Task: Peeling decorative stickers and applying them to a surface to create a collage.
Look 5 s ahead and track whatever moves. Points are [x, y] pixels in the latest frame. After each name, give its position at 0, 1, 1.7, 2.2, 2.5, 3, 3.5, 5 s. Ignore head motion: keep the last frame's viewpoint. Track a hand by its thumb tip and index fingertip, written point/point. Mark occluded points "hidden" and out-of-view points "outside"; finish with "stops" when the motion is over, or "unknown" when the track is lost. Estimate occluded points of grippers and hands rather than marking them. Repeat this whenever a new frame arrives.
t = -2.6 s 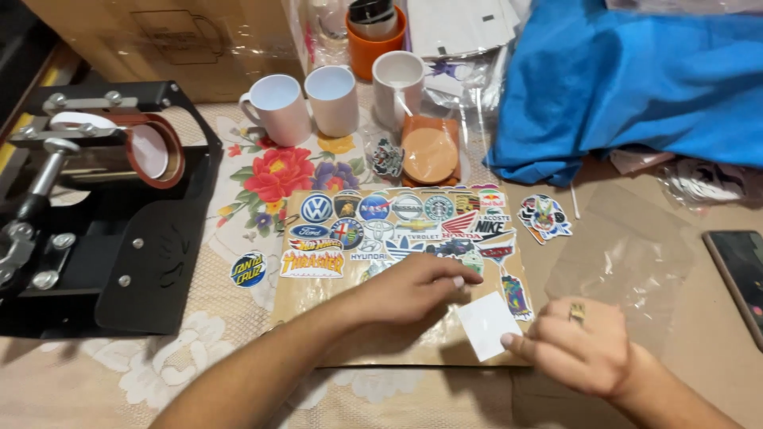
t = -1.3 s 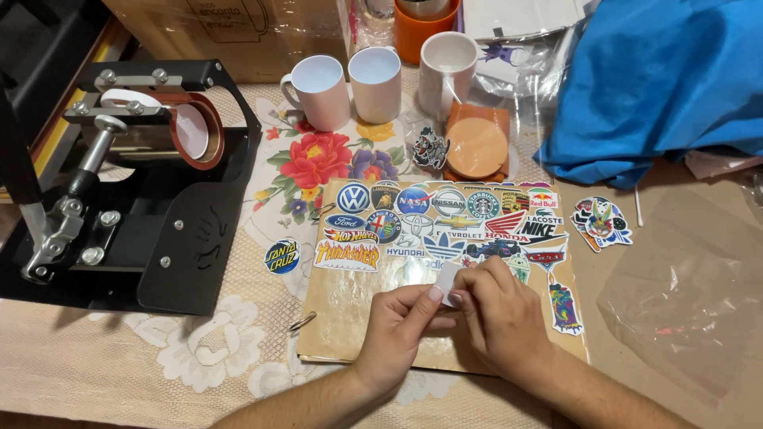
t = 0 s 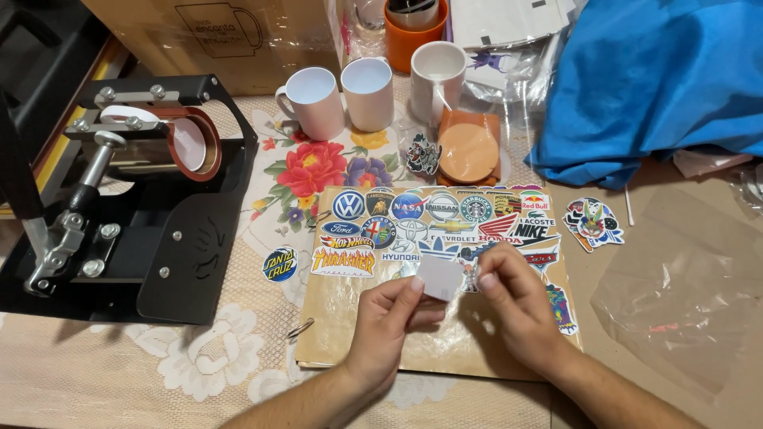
rectangular skull portrait sticker: [440, 278] [524, 224] [594, 217] stops
long purple and green figure sticker: [561, 309] [561, 309] [561, 309] [560, 317] [563, 320] [537, 310] [466, 304] [458, 283]
left hand: [420, 281]/[441, 283] [451, 328]/[451, 322] [468, 324]/[461, 278] [544, 368]/[555, 252] [540, 370]/[555, 256] [463, 311]/[514, 282] [454, 287]/[457, 302] [439, 278]/[455, 289]
right hand: [485, 276]/[482, 285] [541, 222]/[538, 221] [550, 314]/[562, 286] [546, 317]/[561, 300] [557, 310]/[574, 313] [561, 325]/[555, 322] [487, 320]/[481, 318] [494, 282]/[483, 280]

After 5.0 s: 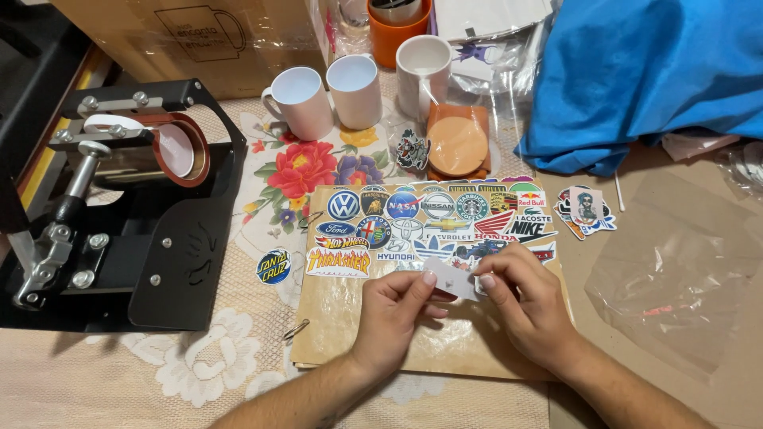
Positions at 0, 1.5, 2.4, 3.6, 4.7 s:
long purple and green figure sticker: [451, 279] [467, 291] [597, 213] stops
green drink cup sticker: [507, 272] [507, 272] [507, 272] [507, 272] [480, 296]
left hand: [433, 275]/[449, 285] [448, 323]/[456, 304] [455, 301]/[455, 281] [476, 331]/[457, 254] [453, 293]/[458, 281]
right hand: [488, 276]/[476, 275] [499, 281]/[490, 301] [610, 209]/[620, 204] [507, 287]/[500, 248] [513, 297]/[502, 296]

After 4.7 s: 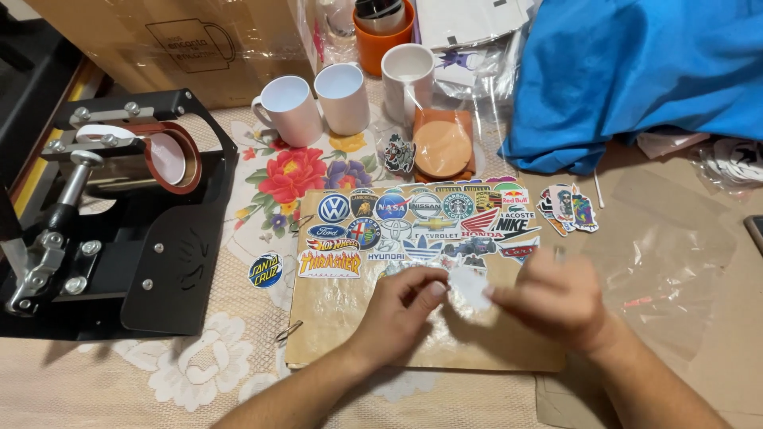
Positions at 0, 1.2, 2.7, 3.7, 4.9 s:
green drink cup sticker: [469, 290] [435, 287] hidden [570, 202] [570, 202]
left hand: [443, 288]/[449, 277] [430, 280]/[444, 284] [518, 255]/[519, 222] [366, 274]/[365, 266] [244, 253]/[260, 249]
right hand: [499, 289]/[489, 288] [450, 285]/[450, 285] [548, 203]/[540, 187] [385, 233]/[330, 245] [466, 260]/[455, 248]

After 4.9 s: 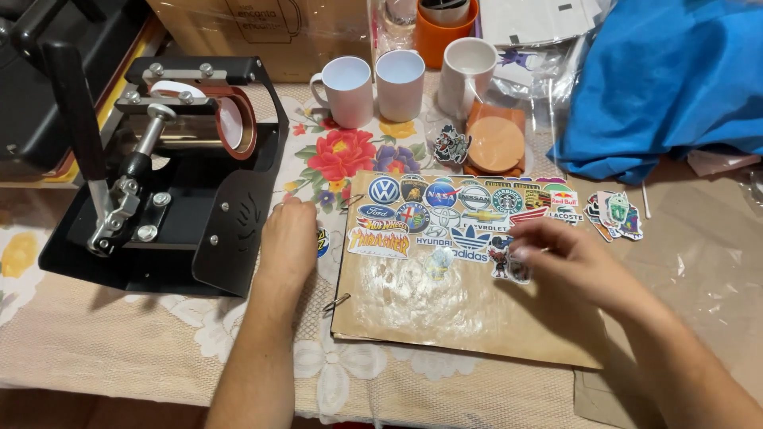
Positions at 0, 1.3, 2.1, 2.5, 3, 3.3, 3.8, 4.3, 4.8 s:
small yellow-green cartoon sticker: [440, 257] [444, 258] [454, 267] [477, 266] [500, 262] [502, 264] [494, 268] stops
left hand: [292, 226]/[306, 224] [438, 315]/[430, 212] [432, 243]/[439, 219] [464, 259]/[469, 252] [494, 269]/[499, 247] [494, 274]/[501, 253] [481, 270]/[489, 255] [483, 272]/[487, 255] [479, 266]/[486, 268]
right hand: [521, 254]/[508, 242] [450, 281]/[453, 241] [475, 272]/[478, 280] [513, 269]/[504, 256] [502, 263]/[505, 262] [504, 265]/[510, 266] [509, 262]/[512, 270] [507, 271]/[499, 263] [509, 279]/[506, 273]

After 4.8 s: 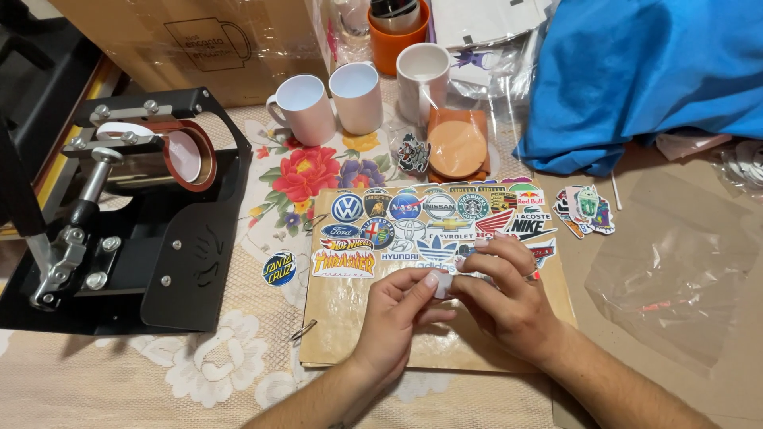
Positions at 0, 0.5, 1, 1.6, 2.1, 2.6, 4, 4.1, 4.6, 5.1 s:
small yellow-green cartoon sticker: [441, 284] [457, 273] [584, 204] stops
Thrasher flame logo sticker: [343, 263] [343, 263] [343, 263] [343, 263] [347, 259] [343, 259] [431, 292] [441, 294] [437, 266] [433, 271]
left hand: [434, 277]/[444, 277] [436, 288]/[442, 271] [325, 229]/[337, 209] [339, 280]/[318, 252] [329, 269]/[322, 265] [328, 266]/[324, 257] [381, 246]/[393, 240] [425, 273]/[440, 269] [424, 270]/[440, 269] [428, 279]/[442, 272]
right hand: [458, 291]/[456, 284] [503, 248]/[492, 239] [588, 204]/[628, 173] [378, 258]/[355, 229] [380, 243]/[352, 217] [366, 251]/[348, 221] [432, 297]/[428, 262] [446, 292]/[445, 271] [449, 280]/[471, 262] [450, 272]/[450, 262]

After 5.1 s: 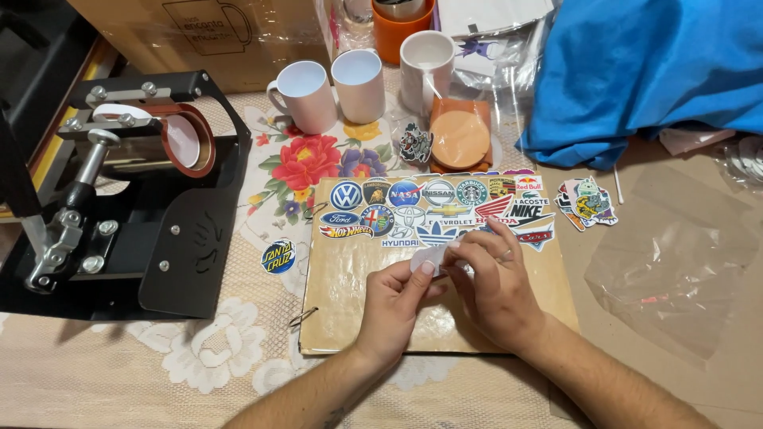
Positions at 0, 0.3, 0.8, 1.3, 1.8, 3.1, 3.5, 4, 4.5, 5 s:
Thrasher flame logo sticker: [436, 261] [437, 263] [439, 266] [436, 252] [395, 245] hidden [274, 260] stops
left hand: [432, 268]/[446, 261] [428, 262]/[446, 264] [431, 266]/[446, 272] [416, 253]/[427, 257] [401, 271]/[396, 245] [367, 235]/[369, 232] [421, 265]/[419, 238] [431, 270]/[424, 265] [409, 267]/[406, 265] [410, 287]/[414, 261]
right hand: [454, 262]/[455, 251] [458, 265]/[464, 254] [469, 272]/[474, 277] [509, 252]/[522, 241] [516, 220]/[544, 199] [500, 236]/[482, 225] [466, 258]/[459, 244] [471, 260]/[464, 241] [469, 260]/[460, 250] [465, 260]/[460, 251]

